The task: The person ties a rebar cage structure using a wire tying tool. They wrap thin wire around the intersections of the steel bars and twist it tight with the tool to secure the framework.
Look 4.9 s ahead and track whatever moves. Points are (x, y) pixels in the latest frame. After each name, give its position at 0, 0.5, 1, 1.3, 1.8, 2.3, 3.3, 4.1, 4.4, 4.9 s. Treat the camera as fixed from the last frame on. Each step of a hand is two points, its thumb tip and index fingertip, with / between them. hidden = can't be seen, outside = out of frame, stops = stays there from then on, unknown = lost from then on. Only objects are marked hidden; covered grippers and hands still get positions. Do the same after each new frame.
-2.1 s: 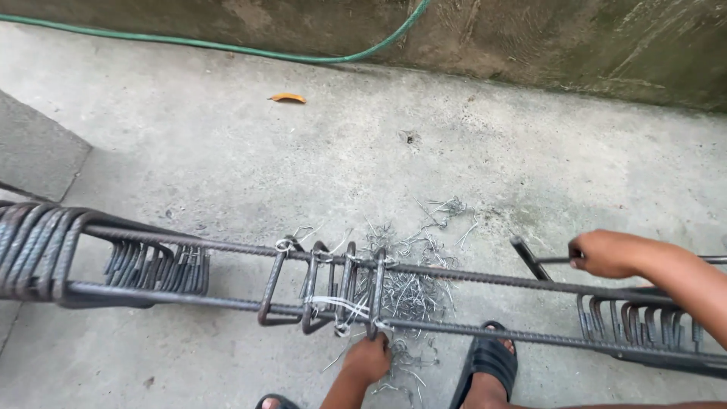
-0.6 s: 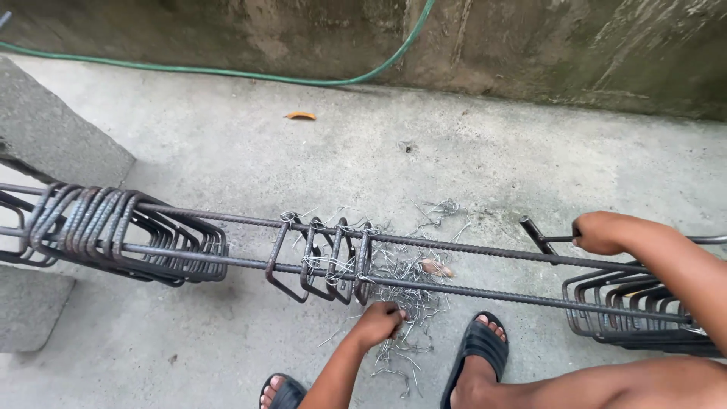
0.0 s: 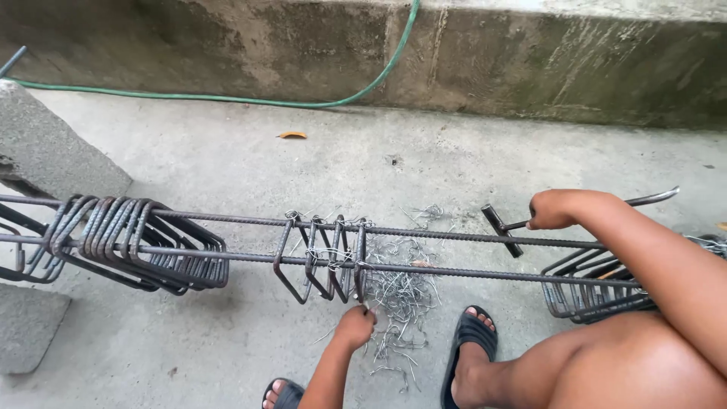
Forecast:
T-handled metal wire tying tool: (509, 228) (519, 217) (534, 180) (552, 155) (508, 179) (513, 197) (510, 192) (536, 205) (555, 211) (553, 219)
left hand: (372, 313)/(371, 322) (369, 321)/(368, 322) (356, 335)/(352, 336) (362, 336)/(356, 336) (369, 349)/(366, 340) (371, 324)/(369, 327) (420, 323)/(420, 316) (364, 327)/(364, 324) (360, 317)/(353, 301) (367, 316)/(362, 317)
right hand: (533, 227)/(543, 223) (549, 219)/(563, 219) (590, 182)/(602, 184) (560, 177)/(584, 205) (534, 193)/(551, 205) (536, 205)/(552, 215) (534, 205)/(550, 208) (567, 217)/(578, 222) (588, 223)/(587, 228) (586, 229)/(585, 233)

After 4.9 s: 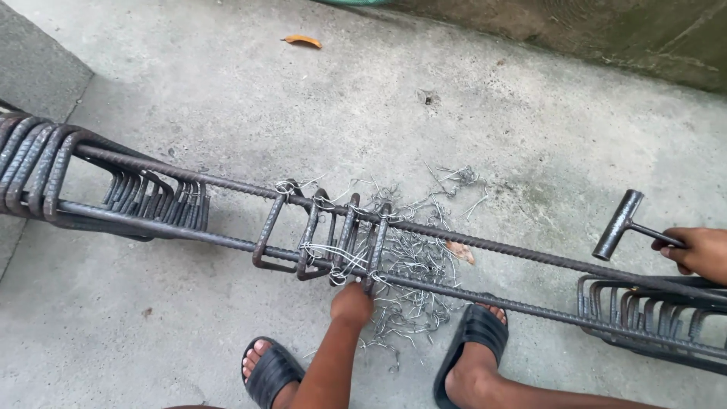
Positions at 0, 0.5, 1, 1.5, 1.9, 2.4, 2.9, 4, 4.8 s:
T-handled metal wire tying tool: (624, 225) (620, 226) (623, 226) (618, 228) (617, 229) (616, 226) (618, 226) (550, 183) (580, 202)
bent piece of silver tie wire: hidden hidden hidden hidden hidden hidden hidden (419, 404) outside
left hand: (368, 296)/(362, 294) (347, 279)/(343, 279) (373, 306)/(371, 298) (369, 294)/(362, 291) (381, 290)/(376, 283) (385, 298)/(382, 290) (370, 295)/(370, 289) outside/(435, 397) outside
right hand: (667, 250)/(662, 252) (663, 251)/(652, 249) (661, 249)/(652, 249) (659, 253)/(660, 259) (658, 254)/(665, 263) (656, 251)/(657, 256) (659, 252)/(660, 254) (592, 209)/(600, 214) (627, 231)/(631, 235)

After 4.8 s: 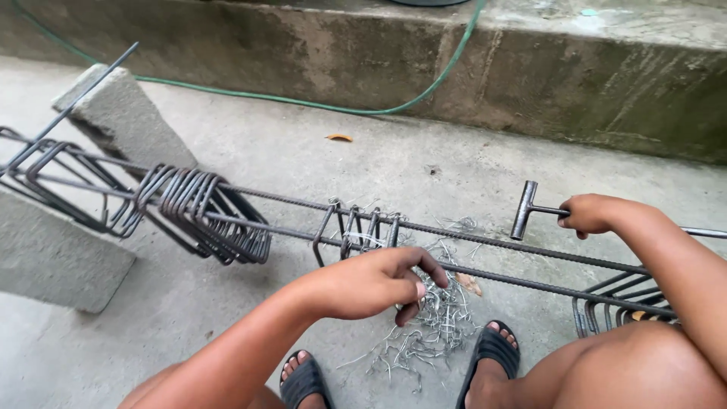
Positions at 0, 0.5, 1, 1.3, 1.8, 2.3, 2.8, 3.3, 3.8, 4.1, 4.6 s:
T-handled metal wire tying tool: (529, 209) (512, 195) (552, 156) (545, 193) (486, 243) (468, 223) (464, 235) (464, 235) (455, 244) (472, 238) (452, 237)
bent piece of silver tie wire: (424, 294) (424, 225) (437, 214) (426, 216) (423, 228) (404, 232) (409, 213) (405, 195) (407, 198) (408, 203) (410, 204)
left hand: (414, 288)/(441, 288) (418, 214)/(439, 208) (421, 204)/(438, 195) (422, 187)/(434, 194) (415, 200)/(426, 204) (402, 205)/(415, 210) (408, 202)/(411, 196) (402, 196)/(415, 206) (410, 197)/(418, 207) (417, 209)/(414, 216) (415, 207)/(421, 219)
right hand: (562, 223)/(569, 229) (540, 210)/(543, 219) (548, 195)/(539, 194) (523, 211)/(531, 219) (463, 251)/(486, 237) (458, 242)/(464, 242) (450, 239)/(474, 226) (454, 244)/(468, 231) (464, 242)/(472, 235) (461, 240)/(461, 238) (451, 251)/(462, 238)

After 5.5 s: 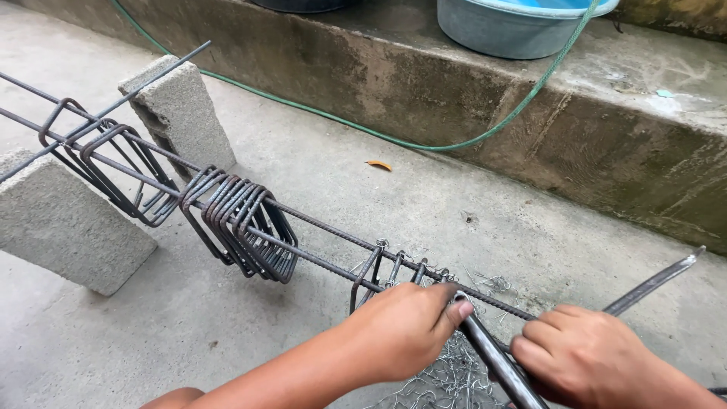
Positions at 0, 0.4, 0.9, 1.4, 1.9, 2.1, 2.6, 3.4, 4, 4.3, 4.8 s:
T-handled metal wire tying tool: (498, 362) (678, 364) (550, 348) (496, 349) (473, 343) (477, 342) (456, 289) (449, 284) (444, 282) (439, 261) (460, 265)
bent piece of silver tie wire: (459, 298) (478, 377) (466, 321) (457, 283) (454, 287) (457, 286) (449, 245) (430, 279) (431, 270) (425, 255) (454, 274)
left hand: (464, 304)/(440, 326) (473, 387)/(468, 390) (447, 298)/(447, 290) (460, 286)/(445, 288) (464, 296)/(455, 295) (471, 296)/(460, 276) (445, 260)/(436, 276) (429, 301)/(401, 316) (427, 292)/(398, 313) (428, 283)/(400, 301) (462, 303)/(432, 323)
right hand: (519, 360)/(529, 352) (616, 407)/(599, 398) (523, 366)/(536, 360) (520, 351)/(524, 341) (501, 351)/(508, 350) (499, 348)/(503, 346) (468, 304)/(465, 306) (457, 307)/(425, 299) (452, 305)/(416, 297) (446, 269)/(454, 253) (472, 279)/(458, 255)

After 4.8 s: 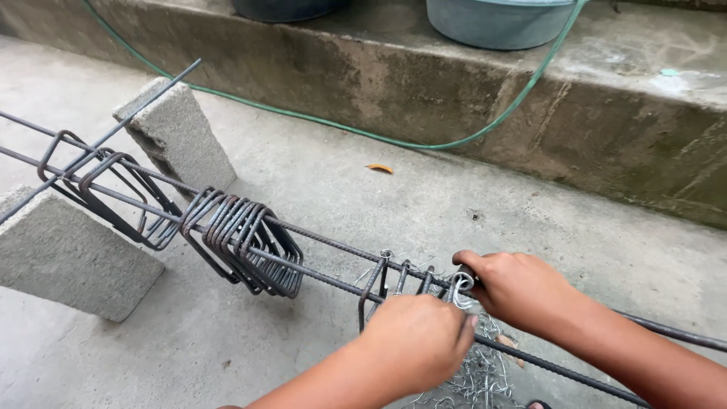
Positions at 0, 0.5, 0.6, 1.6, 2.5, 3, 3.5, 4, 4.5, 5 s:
T-handled metal wire tying tool: (467, 276) (585, 306) (592, 297) (518, 274) (534, 256) (555, 257) (638, 256) (539, 324) (549, 334) (581, 330)
bent piece of silver tie wire: (460, 291) (555, 309) (558, 306) (484, 296) (519, 293) (525, 310) (544, 299) (492, 363) (462, 395) (503, 357)
left hand: (470, 322)/(440, 343) (571, 343)/(527, 370) (575, 339)/(529, 368) (483, 314)/(460, 300) (524, 314)/(494, 317) (541, 355)/(520, 380) (540, 331)/(514, 362) (492, 385)/(466, 401) outside (489, 382)/(472, 371)
right hand: (480, 291)/(464, 265) (558, 319)/(531, 296) (565, 308)/(549, 281) (519, 266)/(514, 265) (539, 251)/(522, 216) (519, 247)/(535, 222) (597, 256)/(638, 218) (551, 332)/(518, 307) (570, 335)/(522, 299) (505, 365)/(496, 368)

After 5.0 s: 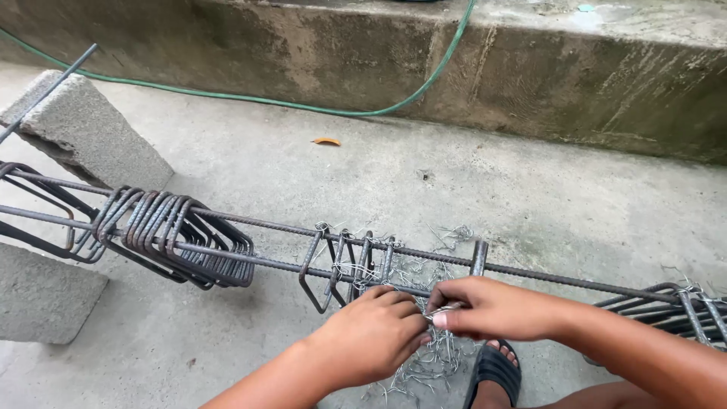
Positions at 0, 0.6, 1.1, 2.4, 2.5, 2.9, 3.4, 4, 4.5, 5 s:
bent piece of silver tie wire: (441, 311) (431, 326) (436, 314) (434, 280) (432, 279) (433, 301) (440, 323) (445, 280) (440, 274) (432, 270)
left hand: (426, 338)/(412, 330) (417, 345)/(405, 333) (405, 319)/(391, 310) (392, 267)/(386, 273) (389, 265)/(385, 272) (403, 275)/(406, 285) (420, 291)/(420, 303) (403, 272)/(398, 283) (404, 265)/(401, 282) (395, 264)/(393, 279)
right hand: (444, 319)/(438, 323) (445, 336)/(440, 325) (435, 331)/(448, 340) (441, 313)/(438, 292) (436, 313)/(427, 291) (430, 328)/(414, 323) (435, 353)/(423, 354) (443, 330)/(446, 302) (437, 320)/(429, 291) (425, 318)/(427, 292)

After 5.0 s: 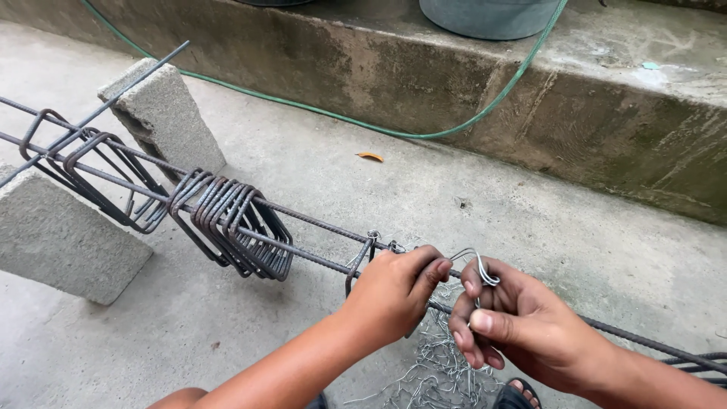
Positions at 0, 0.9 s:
bent piece of silver tie wire: (482, 274) (458, 264)
left hand: (446, 264)/(439, 279) (431, 269)/(407, 290)
right hand: (474, 315)/(475, 293) (467, 290)/(459, 275)

